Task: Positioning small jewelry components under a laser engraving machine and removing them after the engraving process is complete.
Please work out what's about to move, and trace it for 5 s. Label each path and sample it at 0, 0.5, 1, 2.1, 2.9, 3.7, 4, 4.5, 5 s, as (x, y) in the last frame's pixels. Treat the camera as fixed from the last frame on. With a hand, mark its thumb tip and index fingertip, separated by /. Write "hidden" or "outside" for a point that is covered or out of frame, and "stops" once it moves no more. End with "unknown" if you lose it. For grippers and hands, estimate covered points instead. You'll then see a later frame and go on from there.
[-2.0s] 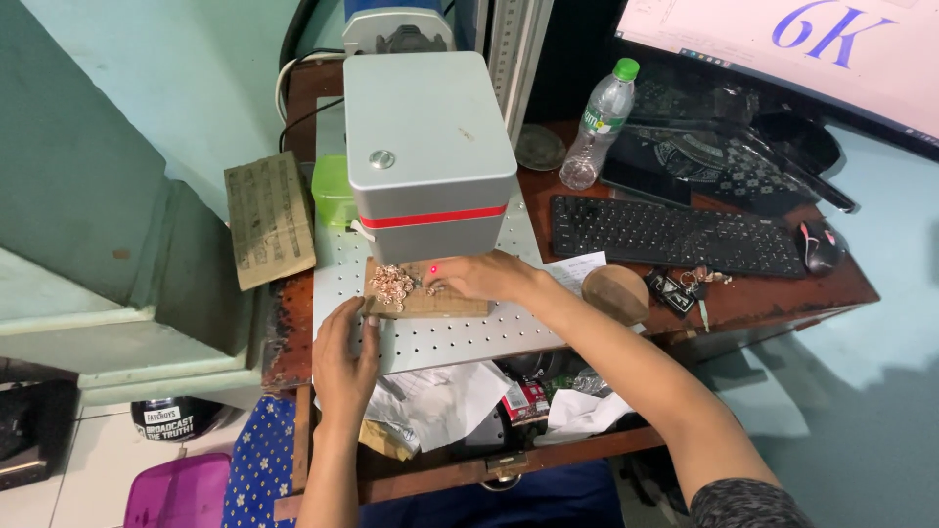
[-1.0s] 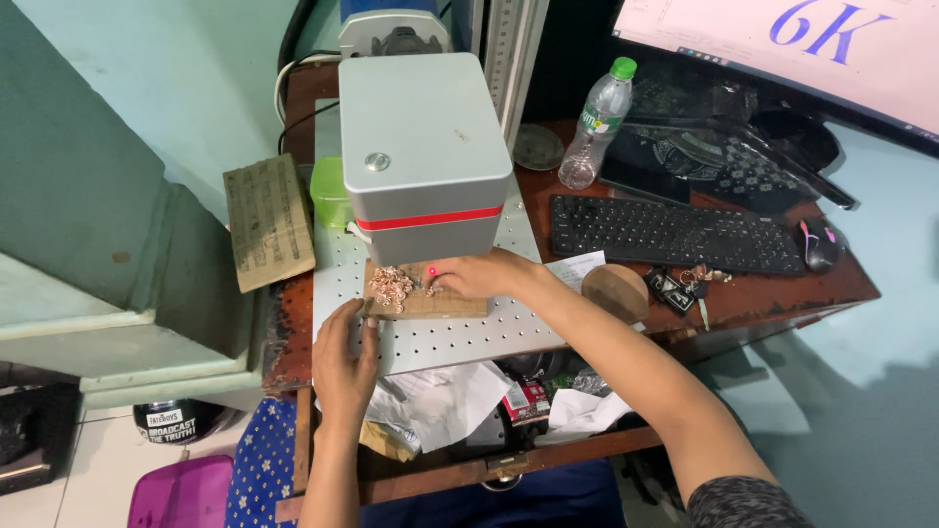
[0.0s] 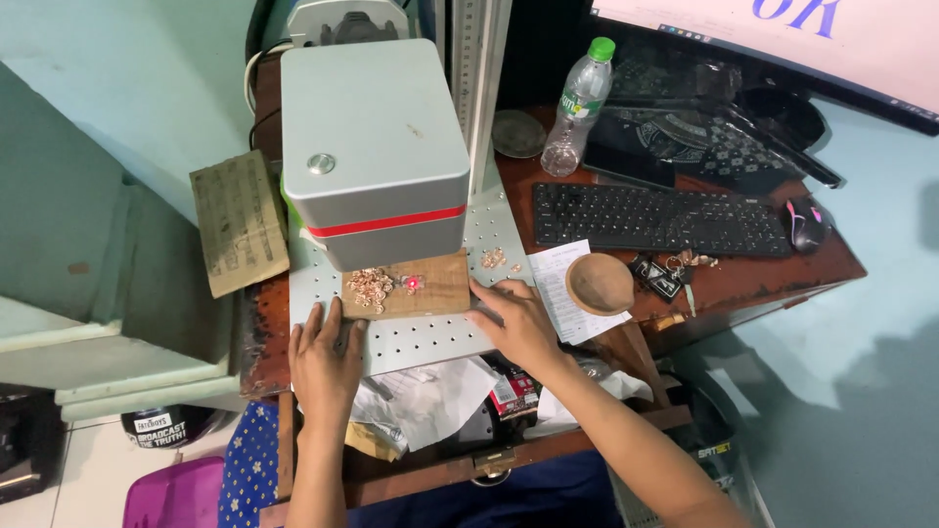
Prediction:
right hand: (472, 316)/(473, 284) (472, 314)/(475, 283) (476, 314)/(476, 282) (476, 314)/(476, 284) (475, 313)/(476, 284) (476, 313)/(475, 283) (476, 312)/(474, 284) (479, 313)/(478, 280) (446, 274)/(438, 267)

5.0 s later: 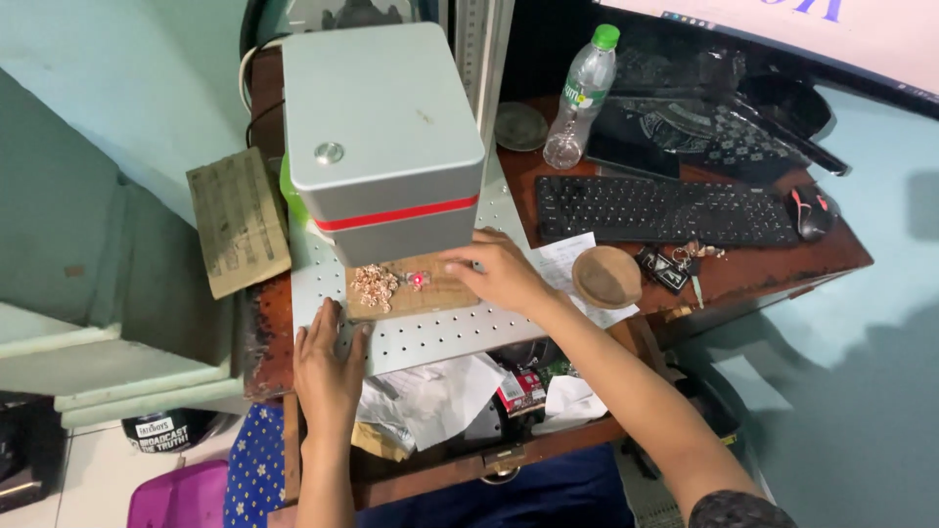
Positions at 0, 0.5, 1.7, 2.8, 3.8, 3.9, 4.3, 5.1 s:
small rose-gold jewelry piece: (418, 283) (415, 283) (483, 428) (502, 253) hidden hidden hidden hidden
small rose-gold jewelry piece: hidden hidden hidden hidden (426, 352) (428, 349) (415, 293) (418, 284)
left hand: (367, 329)/(329, 299) (347, 329)/(308, 299) (485, 442)/(487, 424) (387, 316)/(384, 307) (419, 350)/(423, 353) (422, 350)/(424, 346) (412, 312)/(418, 307) (418, 302)/(414, 295)
right hand: (449, 269)/(441, 261) (419, 278)/(416, 285) (491, 410)/(489, 414) (512, 256)/(502, 247) (434, 355)/(428, 351) (437, 347)/(430, 343) (429, 296)/(423, 294) (421, 266)/(407, 273)

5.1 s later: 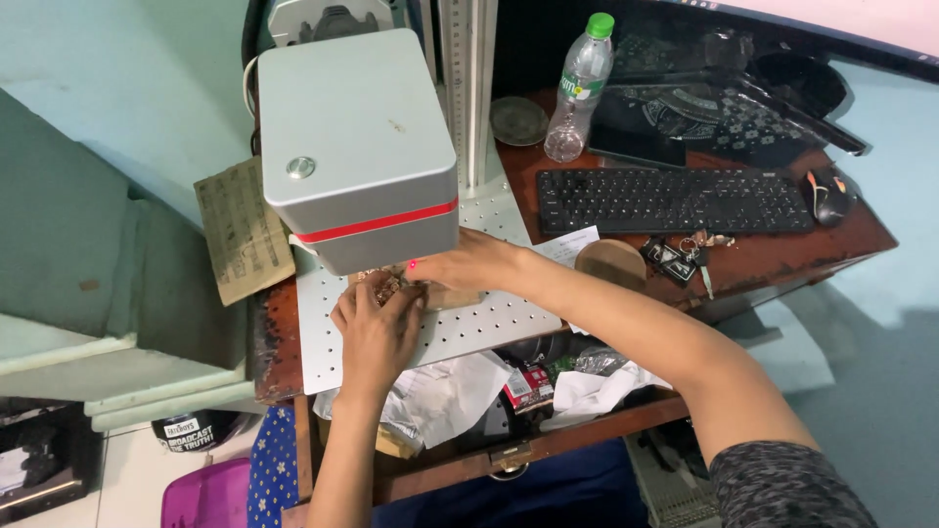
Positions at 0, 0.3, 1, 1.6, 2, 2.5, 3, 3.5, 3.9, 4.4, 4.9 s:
left hand: (419, 304)/(415, 297) (421, 304)/(415, 296) (421, 304)/(417, 296) (367, 322)/(334, 295) (375, 325)/(346, 296) (377, 324)/(347, 294) (377, 323)/(347, 294) (377, 322)/(348, 294) (376, 324)/(348, 294) (376, 325)/(344, 295) (374, 330)/(334, 292)
right hand: (421, 268)/(408, 275) (420, 270)/(414, 266) (408, 280)/(413, 277) (465, 290)/(464, 252) (474, 308)/(475, 273) (477, 303)/(478, 273) (477, 303)/(478, 273) (477, 303)/(476, 272) (476, 303)/(477, 272) (481, 303)/(484, 267) (438, 274)/(427, 268)

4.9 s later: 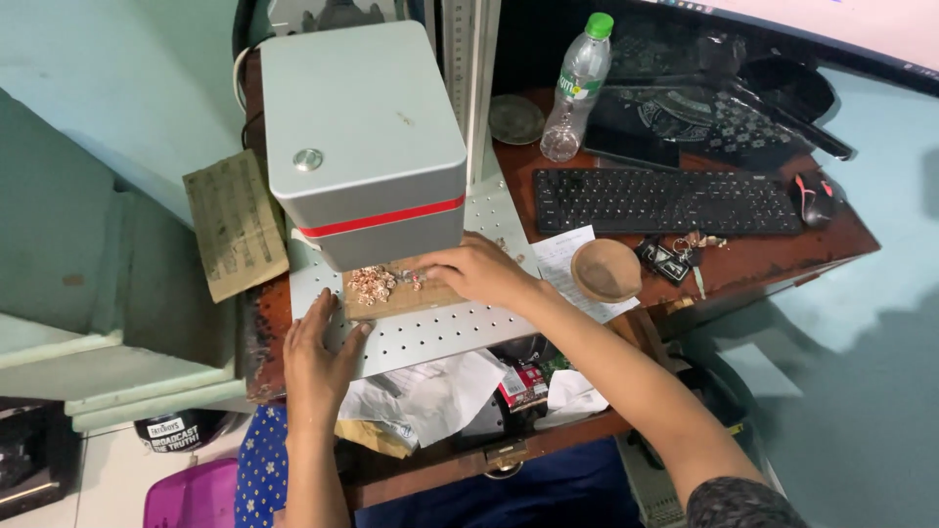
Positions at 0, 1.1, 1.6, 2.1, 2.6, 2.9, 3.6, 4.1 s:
small rose-gold jewelry piece: (415, 280) (447, 431) (476, 459) (502, 252) (497, 248) hidden hidden hidden
small rose-gold jewelry piece: hidden hidden hidden hidden hidden hidden (415, 306) (424, 330)
left hand: (368, 329)/(327, 290) (450, 437)/(449, 431) (474, 460)/(475, 450) (354, 330)/(347, 316) (384, 313)/(383, 304) (378, 316)/(380, 309) (412, 309)/(386, 280) (425, 333)/(404, 297)
right hand: (433, 273)/(422, 267) (458, 419)/(451, 411) (478, 443)/(475, 440) (508, 257)/(506, 255) (508, 248)/(502, 245) (496, 264)/(487, 257) (429, 303)/(413, 292) (422, 321)/(420, 319)

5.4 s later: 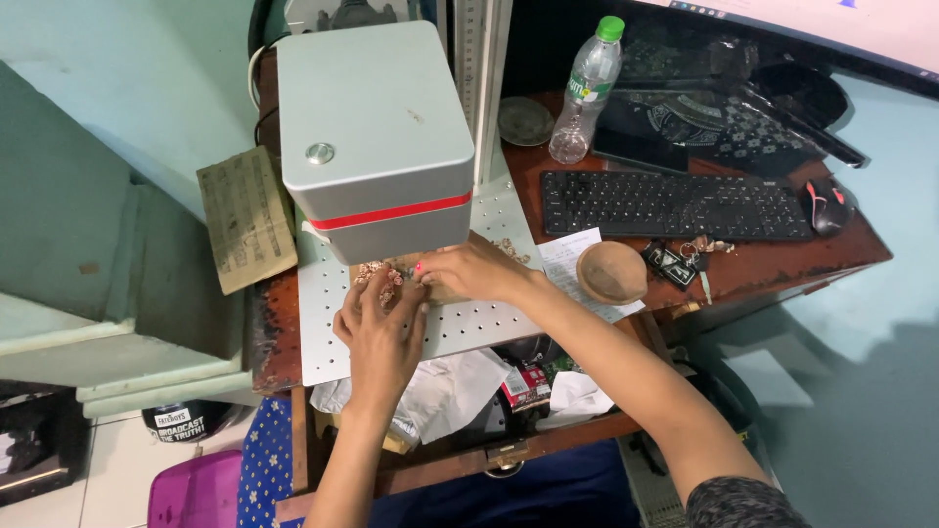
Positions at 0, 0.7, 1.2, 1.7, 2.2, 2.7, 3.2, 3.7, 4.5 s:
left hand: (423, 309)/(421, 296) (429, 305)/(423, 291) (430, 307)/(424, 290) (433, 305)/(425, 289) (413, 304)/(402, 279) (378, 320)/(345, 289) (371, 322)/(347, 297) stops
right hand: (422, 281)/(415, 284) (416, 278)/(415, 263) (412, 279)/(413, 268) (415, 271)/(417, 270) (416, 267)/(417, 258) (483, 308)/(485, 270) (486, 302)/(482, 274) stops

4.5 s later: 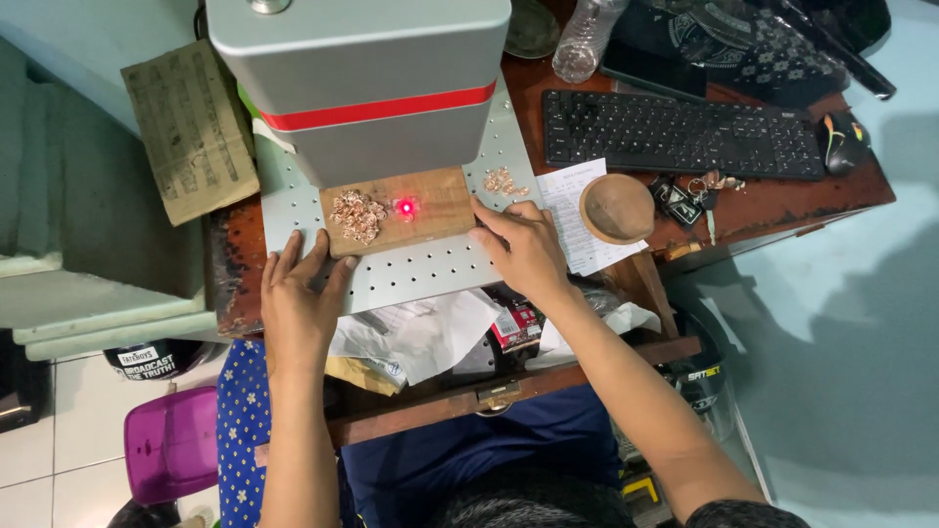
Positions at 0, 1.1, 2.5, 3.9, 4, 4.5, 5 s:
small rose-gold jewelry piece: (406, 210) (406, 210) (406, 210) (486, 182) hidden hidden hidden
right hand: (476, 234)/(475, 205) (477, 234)/(475, 205) (478, 227)/(475, 193) (473, 170)/(473, 165) (438, 191)/(434, 183) (371, 237)/(371, 232) (377, 214)/(379, 211)

